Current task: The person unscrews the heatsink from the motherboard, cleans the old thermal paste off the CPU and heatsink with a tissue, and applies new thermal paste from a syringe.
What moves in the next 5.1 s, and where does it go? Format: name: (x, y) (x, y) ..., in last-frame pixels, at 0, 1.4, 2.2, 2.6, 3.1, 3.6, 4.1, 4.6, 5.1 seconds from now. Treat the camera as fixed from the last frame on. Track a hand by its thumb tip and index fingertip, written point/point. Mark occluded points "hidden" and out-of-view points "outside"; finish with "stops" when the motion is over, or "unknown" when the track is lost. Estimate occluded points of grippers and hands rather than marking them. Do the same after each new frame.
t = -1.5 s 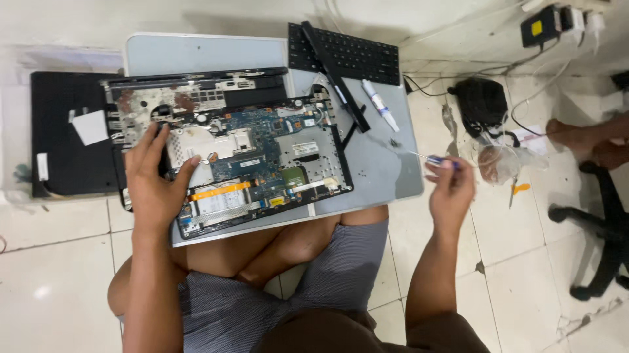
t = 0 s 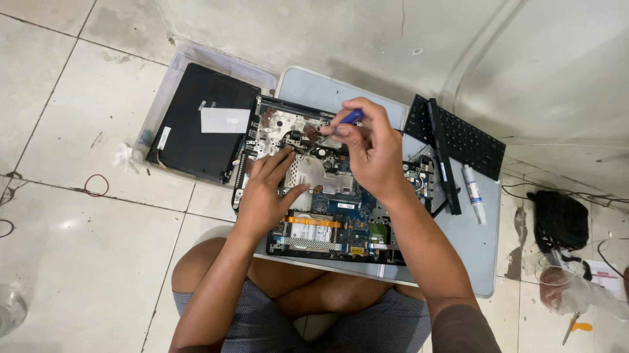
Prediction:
blue-handled screwdriver: (336, 126) (319, 131) (339, 124) (432, 153) (483, 268) (469, 267) (462, 259) stops
left hand: (309, 192)/(295, 160) (333, 147)/(326, 145) (307, 168)/(305, 156) (339, 190)/(328, 186) (447, 255)/(442, 249) (386, 219)/(391, 201) (313, 208)/(297, 163) (311, 203)/(289, 163) (310, 202)/(288, 161)
right hand: (343, 131)/(346, 109) (334, 125)/(330, 99) (364, 123)/(352, 101) (522, 175)/(513, 159) (512, 305)/(515, 318) (484, 289)/(494, 291) (350, 206)/(354, 176) (330, 195)/(332, 179) (329, 195)/(333, 175)

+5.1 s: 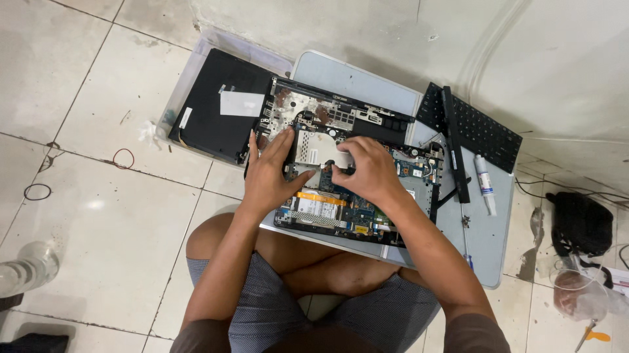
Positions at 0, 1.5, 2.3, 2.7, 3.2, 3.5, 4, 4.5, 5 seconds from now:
silver metal heatsink plate: (322, 151) (371, 103) (402, 169) (370, 203) (310, 170) (312, 172) (313, 167) (306, 167) (244, 151)
left hand: (315, 177)/(296, 137) (315, 178)/(295, 135) (321, 181)/(300, 139) (350, 198)/(335, 176) (288, 170)/(267, 160) (289, 178)/(272, 165) (293, 179)/(266, 161) (284, 182)/(268, 166) (230, 168)/(208, 163)
right hand: (334, 173)/(339, 154) (378, 127)/(387, 113) (422, 185)/(402, 191) (470, 226)/(444, 214) outside outside (580, 244)/(608, 236) (507, 255)/(511, 249) (508, 256)/(511, 247)

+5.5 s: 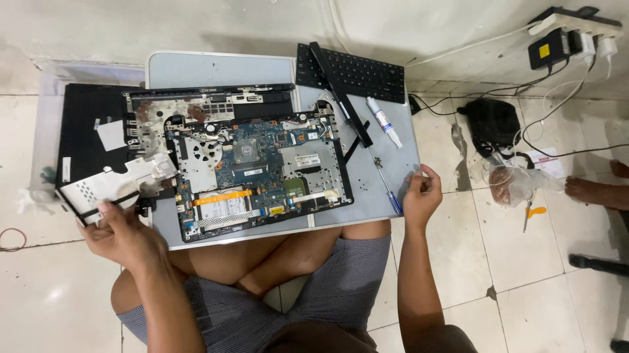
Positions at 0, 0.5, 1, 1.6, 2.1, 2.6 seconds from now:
left hand: (103, 210)/(98, 227) (109, 213)/(112, 232) (104, 206)/(106, 227) (107, 210)/(106, 224) (105, 211)/(103, 224) (106, 210)/(80, 220)
right hand: (421, 180)/(422, 172) (434, 187)/(441, 180) (430, 192)/(423, 198) (434, 192)/(425, 198) (430, 193)/(423, 198) (430, 192)/(418, 199)

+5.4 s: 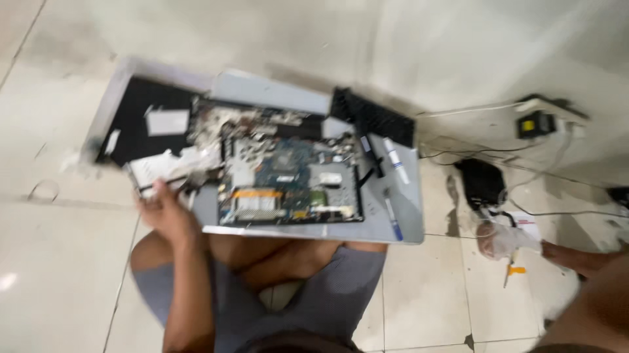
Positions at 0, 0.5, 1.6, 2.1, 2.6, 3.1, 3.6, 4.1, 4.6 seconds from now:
silver metal heatsink plate: (173, 165) (224, 205) (236, 218) (234, 226) (230, 229) (255, 195) (258, 183) (252, 194) (251, 202)
white tissue: hidden (373, 202) (286, 228) (273, 241) (269, 246) (313, 226) (303, 219) (287, 217) (280, 228)
left hand: (156, 187)/(150, 200) (209, 213)/(197, 223) (234, 228)/(241, 220) (237, 245)/(243, 212) (224, 252)/(230, 210) (233, 210)/(268, 186) (233, 195)/(275, 183) (237, 214)/(273, 196) (239, 218)/(269, 206)
right hand: (614, 114)/(622, 113) (401, 212)/(401, 198) (291, 236)/(294, 218) (272, 257)/(269, 238) (279, 258)/(265, 250) (320, 233)/(315, 219) (305, 223)/(306, 211) (293, 229)/(282, 215) (286, 230)/(278, 227)

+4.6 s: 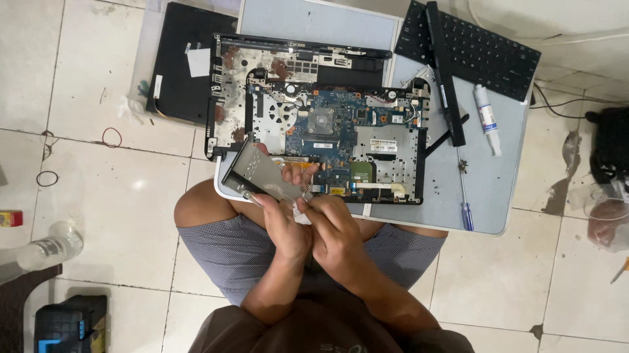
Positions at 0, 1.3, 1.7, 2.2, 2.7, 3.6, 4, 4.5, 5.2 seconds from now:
silver metal heatsink plate: (263, 177) (234, 189) (263, 176) (245, 164) (118, 183) (164, 161) (211, 158) (242, 169) (207, 168)
white tissue: (302, 211) (298, 205) (304, 202) (294, 211) (187, 207) (236, 193) (267, 196) (287, 203) (275, 205)
left hand: (247, 199)/(288, 182) (211, 212)/(261, 183) (250, 202)/(294, 185) (227, 193)/(274, 168) (94, 223)/(167, 176) (136, 191)/(204, 157) (194, 183)/(249, 162) (228, 193)/(269, 178) (179, 200)/(239, 171)
right hand: (309, 214)/(299, 209) (296, 223)/(288, 206) (319, 209)/(306, 202) (310, 212)/(291, 213) (217, 209)/(193, 209) (250, 198)/(232, 183) (278, 201)/(263, 198) (300, 203)/(283, 197) (289, 204)/(271, 199)

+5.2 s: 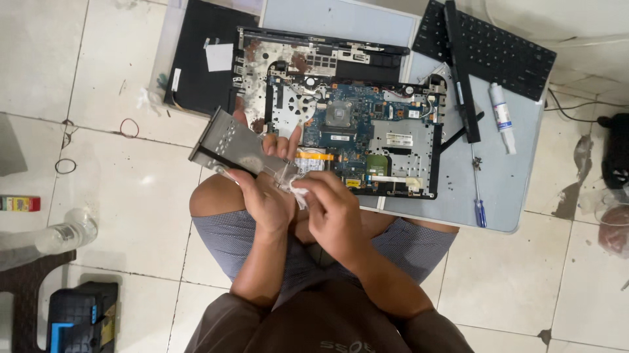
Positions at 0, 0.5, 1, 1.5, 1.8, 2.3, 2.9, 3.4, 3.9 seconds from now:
silver metal heatsink plate: (239, 150) (223, 139) (255, 143) (207, 150) (230, 164) (237, 166) (240, 157) (240, 154) (236, 151)
white tissue: (298, 192) (323, 188) (298, 181) (357, 115) (344, 109) (341, 118) (348, 117) (341, 122) (342, 113)
left hand: (213, 179)/(268, 155) (197, 163)/(242, 118) (240, 166)/(299, 153) (190, 156)/(239, 151) (207, 182)/(246, 145) (224, 194)/(270, 165) (222, 182)/(273, 161) (227, 174)/(276, 159) (224, 170)/(275, 160)
right hand: (311, 192)/(295, 186) (339, 199)/(324, 178) (305, 191)/(297, 174) (359, 124)/(356, 115) (347, 115)/(345, 108) (349, 126)/(344, 122) (354, 124)/(348, 121) (347, 129)/(340, 126) (347, 118)/(341, 114)

